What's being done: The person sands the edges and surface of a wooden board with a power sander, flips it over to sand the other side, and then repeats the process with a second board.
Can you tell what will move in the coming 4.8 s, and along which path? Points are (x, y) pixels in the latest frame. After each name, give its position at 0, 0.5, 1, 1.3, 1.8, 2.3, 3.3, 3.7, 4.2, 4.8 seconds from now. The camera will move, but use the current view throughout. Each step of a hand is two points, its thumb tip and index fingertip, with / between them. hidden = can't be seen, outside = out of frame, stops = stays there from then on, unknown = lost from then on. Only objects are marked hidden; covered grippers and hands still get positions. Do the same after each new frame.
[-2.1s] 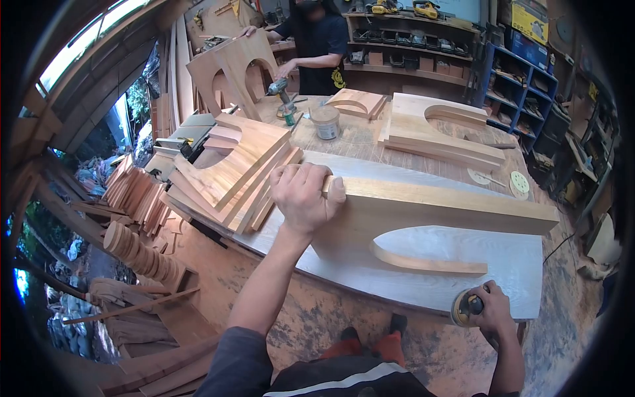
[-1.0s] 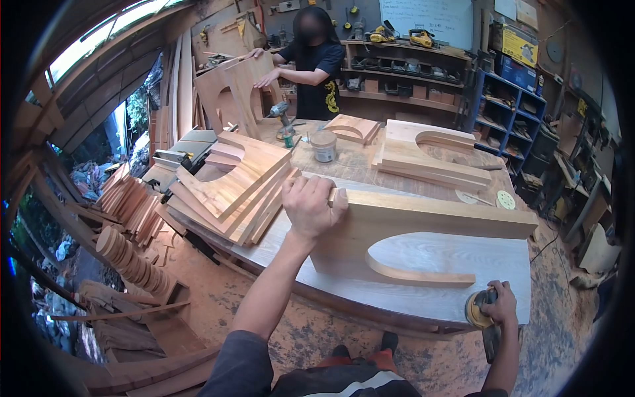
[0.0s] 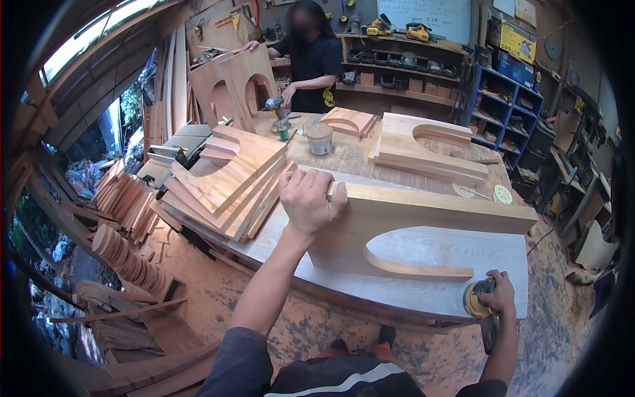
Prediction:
U-shaped wooden board: (363, 226) (364, 226) (363, 226) (370, 225) (399, 227) (428, 214) (416, 227) (387, 297) (366, 314) (401, 214)
left hand: (344, 182)/(327, 186) (342, 182)/(328, 183) (343, 182)/(328, 184) (345, 182)/(329, 184) (403, 204)/(390, 185) (409, 214)/(437, 185) (413, 231)/(428, 194) (388, 344)/(403, 324) (375, 369)/(395, 349) (406, 220)/(403, 176)

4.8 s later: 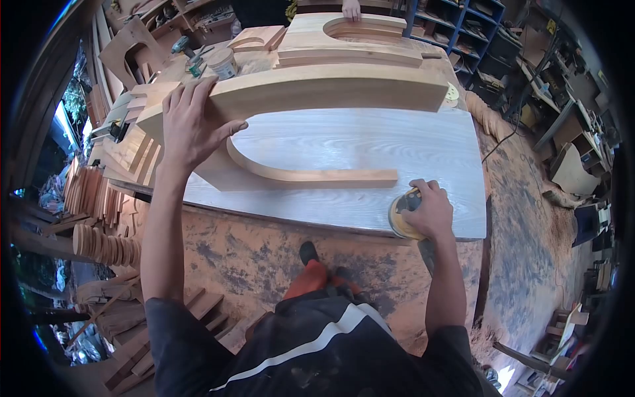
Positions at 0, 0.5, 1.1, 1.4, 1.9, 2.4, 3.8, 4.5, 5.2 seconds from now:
U-shaped wooden board: (228, 119) (233, 127) (264, 112) (376, 45) (446, 49) (430, 45) (282, 36) (306, 25) (306, 16)
yellow and black power sander: (407, 213) (408, 210) (402, 215) (406, 218) (409, 227) (411, 223) (411, 199) (410, 188) (408, 198)
left hand: (241, 124)/(215, 78) (251, 88)/(241, 48) (281, 74)/(272, 33) (392, 20)/(397, 7) (482, 45)/(486, 25) (533, 95)/(535, 77) outside (351, 48)/(354, 27) (340, 30)/(340, 10)
right hand: (408, 212)/(414, 186) (407, 209)/(418, 185) (402, 207)/(415, 184) (404, 212)/(418, 187) (406, 214)/(421, 188) (404, 213)/(420, 186) (402, 206)/(419, 186) (406, 196)/(423, 182) (405, 203)/(426, 187)

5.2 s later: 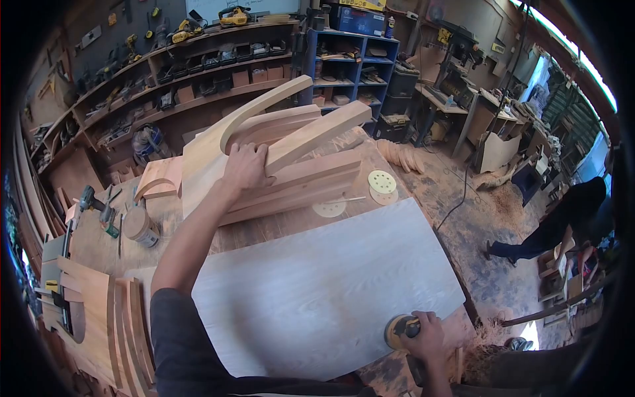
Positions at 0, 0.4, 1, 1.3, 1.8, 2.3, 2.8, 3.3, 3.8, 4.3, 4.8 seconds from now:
U-shaped wooden board: (216, 149) (226, 149) (227, 160) stops
yellow and black power sander: (403, 331) (402, 332) (404, 342) (406, 344) (405, 345) (405, 345) (400, 345) (397, 347) (408, 343) (437, 347) (360, 329)
U-shaped wooden board: (91, 318) (91, 318) (91, 318) (91, 318) (91, 318) (91, 318) (89, 310) (90, 308) (256, 389) (325, 361) (314, 358)
left hand: (273, 181)/(263, 150) (302, 195)/(296, 162) unknown
right hand: (402, 337)/(414, 315) (402, 337)/(415, 315) (406, 341)/(411, 317) (407, 342)/(411, 317) (406, 343)/(410, 318) (405, 341)/(408, 318) (404, 338)/(415, 317) (399, 342)/(415, 318) (410, 343)/(420, 316) (443, 349)/(449, 324) (359, 329)/(359, 304)

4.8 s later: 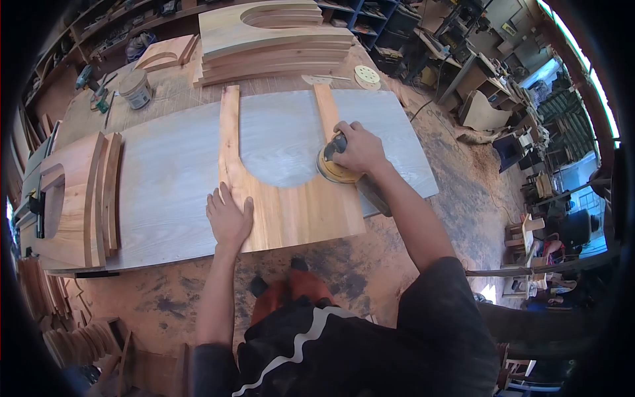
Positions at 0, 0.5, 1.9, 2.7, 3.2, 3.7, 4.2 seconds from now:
yellow and black power sander: (338, 159) (331, 161) (340, 156) (351, 145) (349, 165) (352, 166) (346, 157)
right hand: (338, 157)/(339, 131) (332, 157)/(334, 132) (339, 153)/(342, 129) (351, 146)/(351, 123) (352, 164)/(347, 142) (352, 165)/(345, 148) (350, 161)/(340, 143)

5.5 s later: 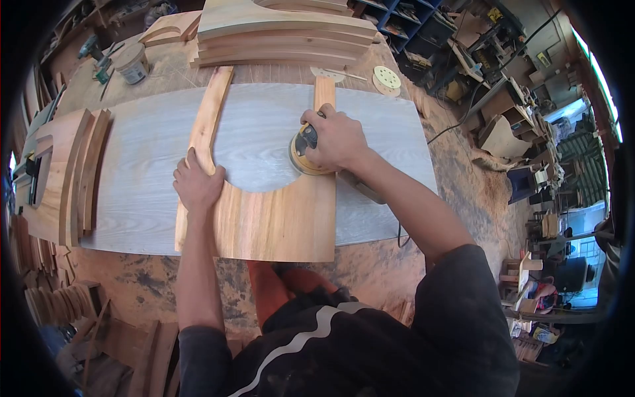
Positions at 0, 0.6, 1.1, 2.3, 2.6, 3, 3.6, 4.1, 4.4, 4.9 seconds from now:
yellow and black power sander: (310, 150) (308, 155) (305, 166) (315, 151) (329, 164) (331, 180) (331, 185) (323, 178) (322, 175) (318, 183)
right hand: (311, 155)/(306, 129) (309, 158)/(302, 133) (308, 164)/(299, 139) (316, 155)/(309, 129) (331, 164)/(326, 140) (337, 179)/(326, 156) (336, 188)/(322, 167) (330, 185)/(317, 164) (329, 180)/(315, 158) (328, 183)/(312, 164)

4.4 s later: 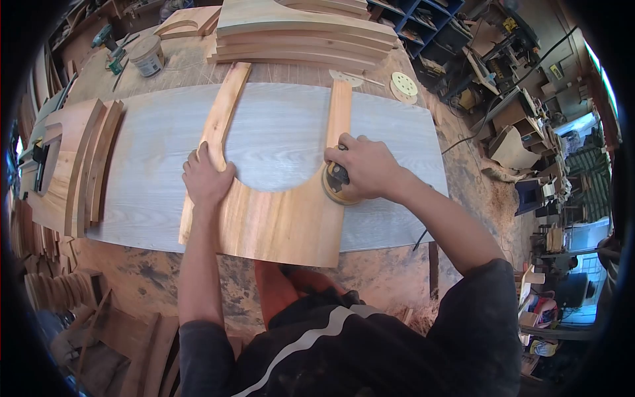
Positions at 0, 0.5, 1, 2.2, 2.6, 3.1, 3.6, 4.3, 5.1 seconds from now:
yellow and black power sander: (340, 181) (335, 189) (343, 181) (322, 183) (343, 192) (397, 161) (409, 182) (376, 182) (279, 193)
U-shaped wooden board: (265, 203) (264, 205) (266, 203) (243, 222) (251, 207) (265, 172) (254, 167) (229, 161) (224, 155)
left hand: (228, 167)/(202, 143) (228, 167)/(202, 143) (227, 166)/(202, 142) (212, 174)/(206, 141) (246, 145)/(256, 113) (280, 143)/(285, 116) (315, 233)/(311, 201) (218, 178)/(185, 165) (217, 180)/(187, 164)
right hand: (347, 186)/(334, 164) (346, 189)/(331, 169) (350, 182)/(335, 160) (319, 195)/(313, 173) (339, 207)/(336, 183) (396, 158)/(404, 138) (413, 170)/(418, 149) (378, 174)/(385, 150) (279, 188)/(277, 158)

